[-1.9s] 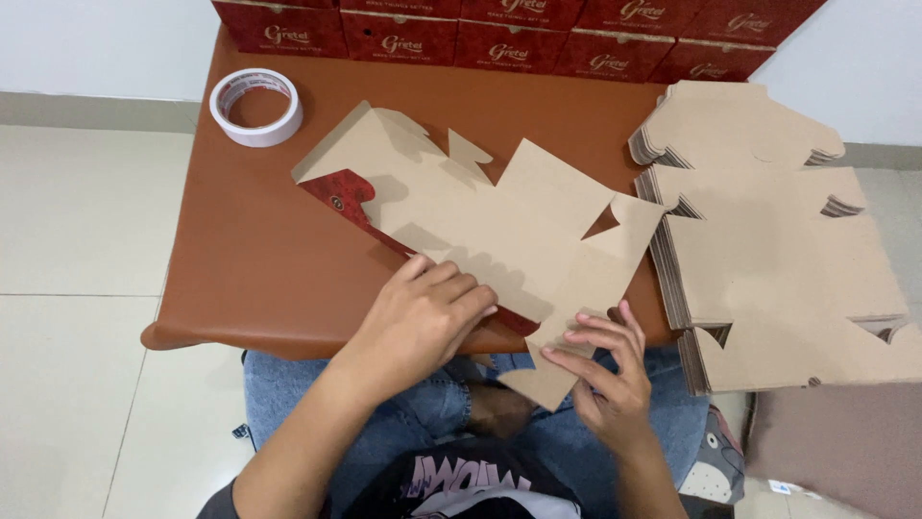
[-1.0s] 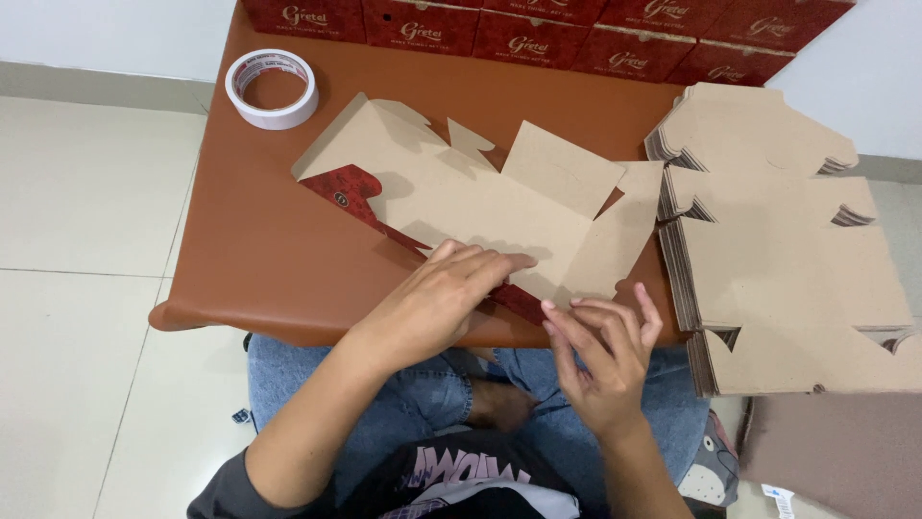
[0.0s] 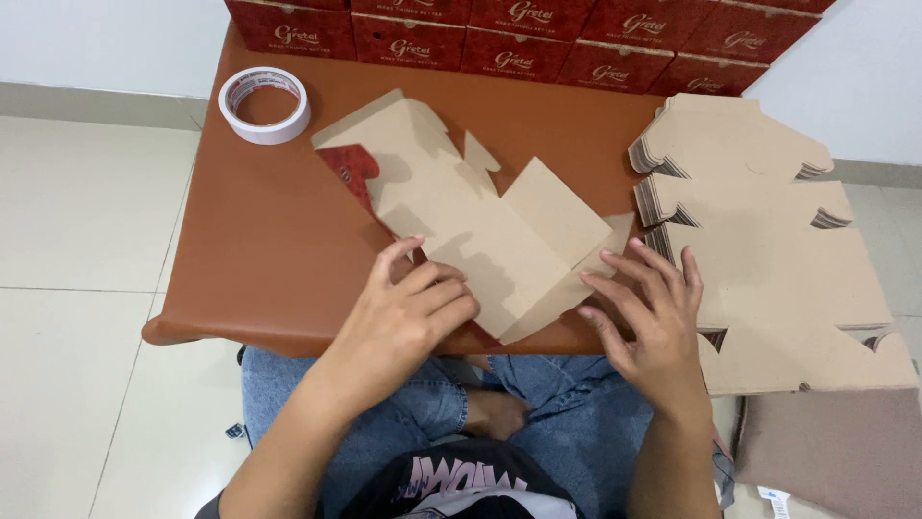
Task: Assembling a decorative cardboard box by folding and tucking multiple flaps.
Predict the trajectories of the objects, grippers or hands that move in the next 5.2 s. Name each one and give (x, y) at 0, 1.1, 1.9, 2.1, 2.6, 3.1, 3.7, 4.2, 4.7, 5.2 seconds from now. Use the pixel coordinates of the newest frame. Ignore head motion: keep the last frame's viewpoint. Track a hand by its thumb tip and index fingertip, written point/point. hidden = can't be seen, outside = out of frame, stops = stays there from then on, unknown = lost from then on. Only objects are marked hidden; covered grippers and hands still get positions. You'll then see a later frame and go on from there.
left hand: (459, 320)/(466, 307) (470, 391)/(468, 386) (437, 333)/(441, 313) (449, 330)/(458, 307) (437, 322)/(451, 291) (437, 320)/(448, 287) (441, 325)/(459, 301) (445, 325)/(460, 303) (466, 336)/(464, 310) (476, 322)/(479, 313)
right hand: (579, 314)/(584, 280) (523, 322)/(512, 308) (484, 316)/(482, 310) (489, 312)/(481, 307) (585, 260)/(590, 234) (532, 279)/(525, 269) (518, 299)/(488, 285) (505, 300)/(487, 285) (498, 323)/(466, 303) (502, 318)/(489, 306)

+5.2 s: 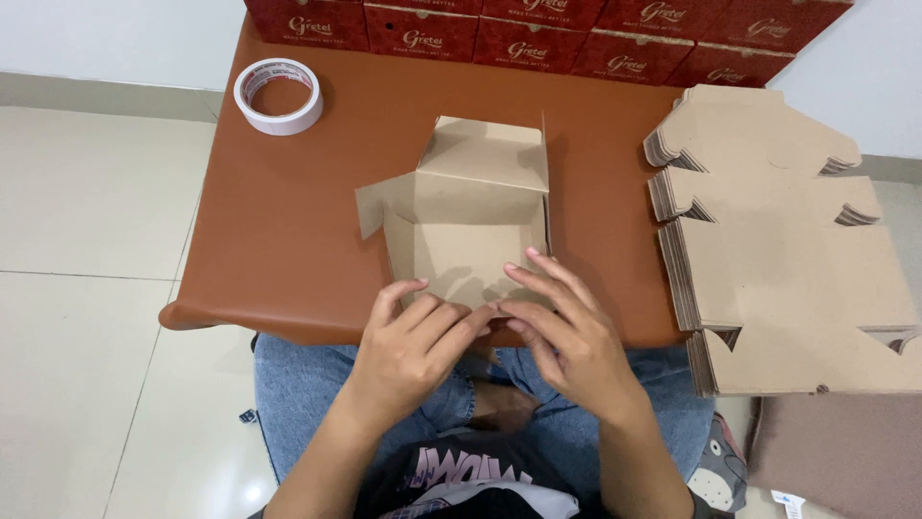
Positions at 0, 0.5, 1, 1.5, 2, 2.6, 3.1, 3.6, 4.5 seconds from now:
red and tan cardboard box: (470, 231) (481, 213) (484, 218) (482, 220) (480, 216) (482, 215) (483, 214) (494, 209) (524, 223)
left hand: (486, 318)/(490, 310) (524, 337)/(521, 315) (437, 317)/(462, 299) (445, 277)/(459, 279) (466, 270)/(471, 273) (481, 273)/(489, 275) (503, 283)/(510, 277) (461, 264)/(466, 274) (460, 164)/(435, 144)
right hand: (512, 315)/(500, 302) (528, 320)/(525, 309) (528, 313)/(533, 314) (528, 306)/(533, 307) (528, 302)/(532, 300) (526, 306)/(530, 304) (525, 300)/(535, 300) (555, 311)/(548, 296) (618, 195)/(615, 166)

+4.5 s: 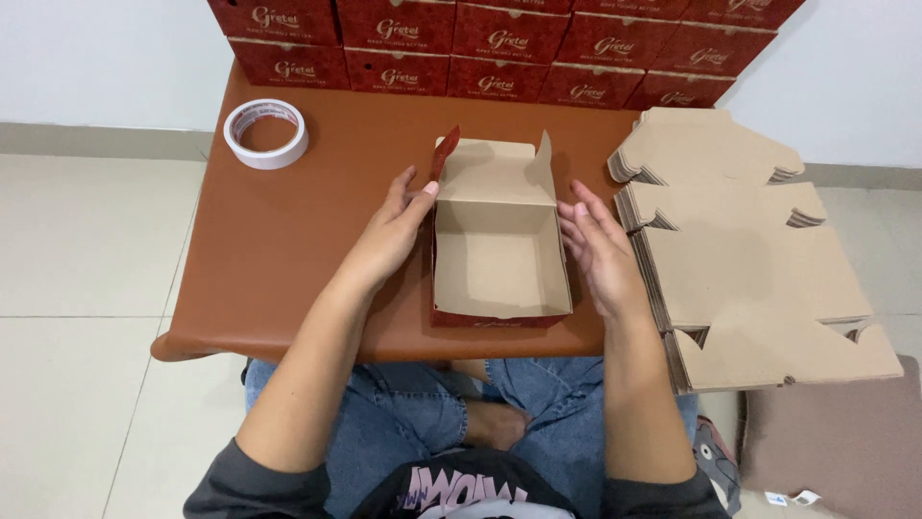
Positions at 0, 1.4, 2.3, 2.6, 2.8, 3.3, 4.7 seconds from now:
red and tan cardboard box: (498, 238) (511, 265) (504, 261) (503, 261) (503, 259) (503, 259) (917, 22)
left hand: (434, 186)/(412, 170) (424, 295)/(446, 218) (469, 338)/(475, 297) (465, 334)/(476, 303) (465, 331)/(476, 305) (465, 334)/(463, 290) (674, 139)/(689, 63)
right hand: (581, 207)/(578, 181) (568, 292)/(561, 236) (558, 315)/(545, 287) (556, 316)/(541, 295) (554, 314)/(537, 295) (555, 315)/(539, 288) (791, 166)/(836, 99)

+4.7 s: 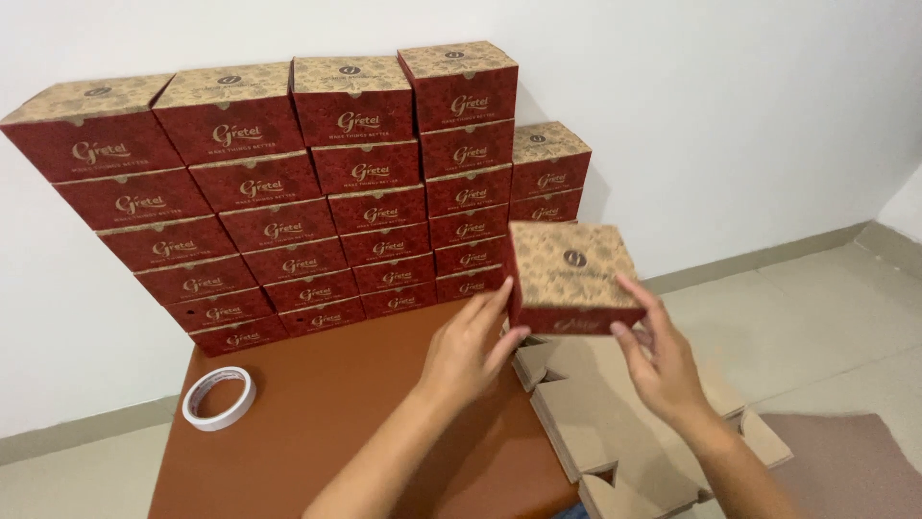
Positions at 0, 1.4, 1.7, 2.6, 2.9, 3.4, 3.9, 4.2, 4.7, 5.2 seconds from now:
red and tan cardboard box: (573, 277) (578, 123) (564, 143) (564, 143) hidden hidden hidden hidden hidden hidden
red and tan cardboard box blank: (627, 411) (627, 411) (627, 411) (627, 411) (627, 411) (627, 411) (627, 411) (653, 366) (652, 364) (634, 367)
left hand: (523, 331)/(509, 279) (533, 181)/(548, 127) (482, 391)/(467, 378) (445, 503)/(405, 454) (448, 502)/(415, 451) (464, 490)/(450, 441) (587, 483)/(594, 435) (592, 490)/(594, 436) (591, 490)/(592, 438) (599, 422)/(607, 419)
right hand: (617, 327)/(617, 277) (596, 178)/(621, 122) (547, 390)/(529, 351) (455, 514)/(453, 456) (458, 509)/(454, 456) (572, 449)/(579, 403) (612, 465)/(622, 424) (614, 464)/(624, 421) (622, 441)/(624, 419) (610, 472)/(626, 425)

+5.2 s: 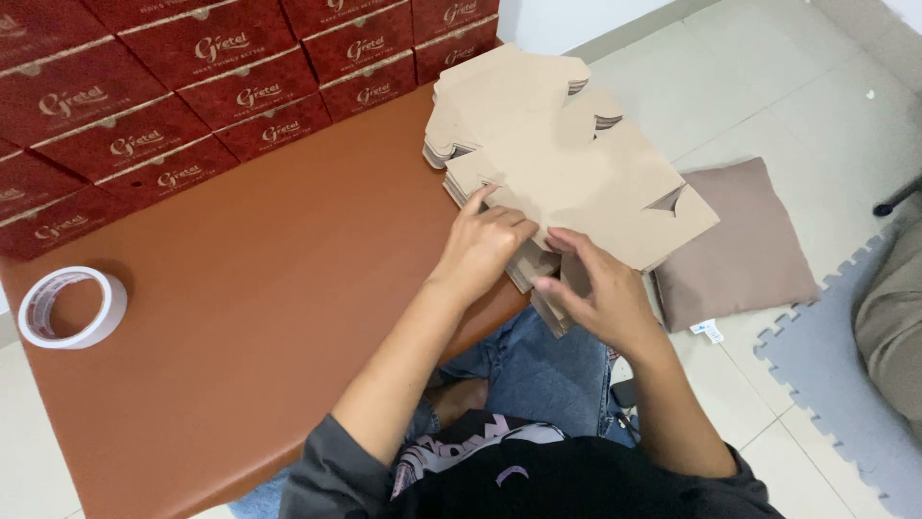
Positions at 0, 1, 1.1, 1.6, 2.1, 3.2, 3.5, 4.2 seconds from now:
red and tan cardboard box blank: (562, 170) (310, 293) (302, 299) (286, 317) (295, 297) (288, 297) (287, 303) (279, 313)
left hand: (525, 234)/(534, 231) (256, 389)/(279, 372) (254, 409)/(275, 368) (279, 463)/(289, 434) (271, 383)/(266, 389) (337, 370)/(322, 322) (326, 381)/(303, 334) (356, 460)/(276, 365)
right hand: (538, 284)/(554, 235) (406, 364)/(383, 364) (402, 371)/(384, 371) (440, 376)/(404, 366) (417, 314)/(418, 276) (356, 405)/(337, 347) (412, 361)/(402, 302) (384, 365)/(375, 298)

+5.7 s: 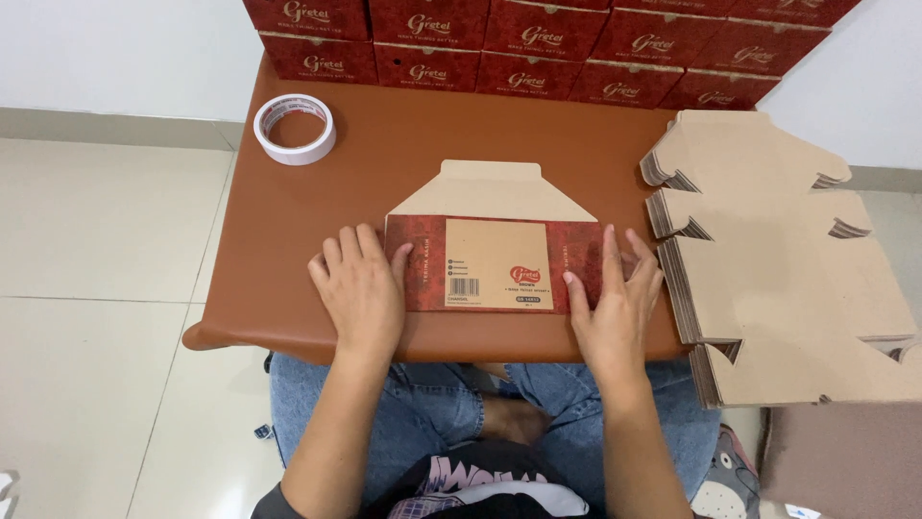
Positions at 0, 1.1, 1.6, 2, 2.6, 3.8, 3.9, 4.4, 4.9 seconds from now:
left hand: (413, 250)/(374, 234) (423, 236)/(406, 193) (479, 296)/(481, 247) (440, 253)/(404, 171) (383, 265)/(426, 249) (425, 264)/(391, 211) (424, 265)/(418, 200) (459, 263)/(454, 214) (455, 253)/(447, 208)
right hand: (564, 277)/(604, 229) (549, 246)/(570, 210) (493, 296)/(490, 251) (557, 244)/(584, 190) (612, 272)/(574, 224) (544, 258)/(567, 215) (543, 257)/(556, 217) (470, 258)/(474, 214) (546, 260)/(562, 218)

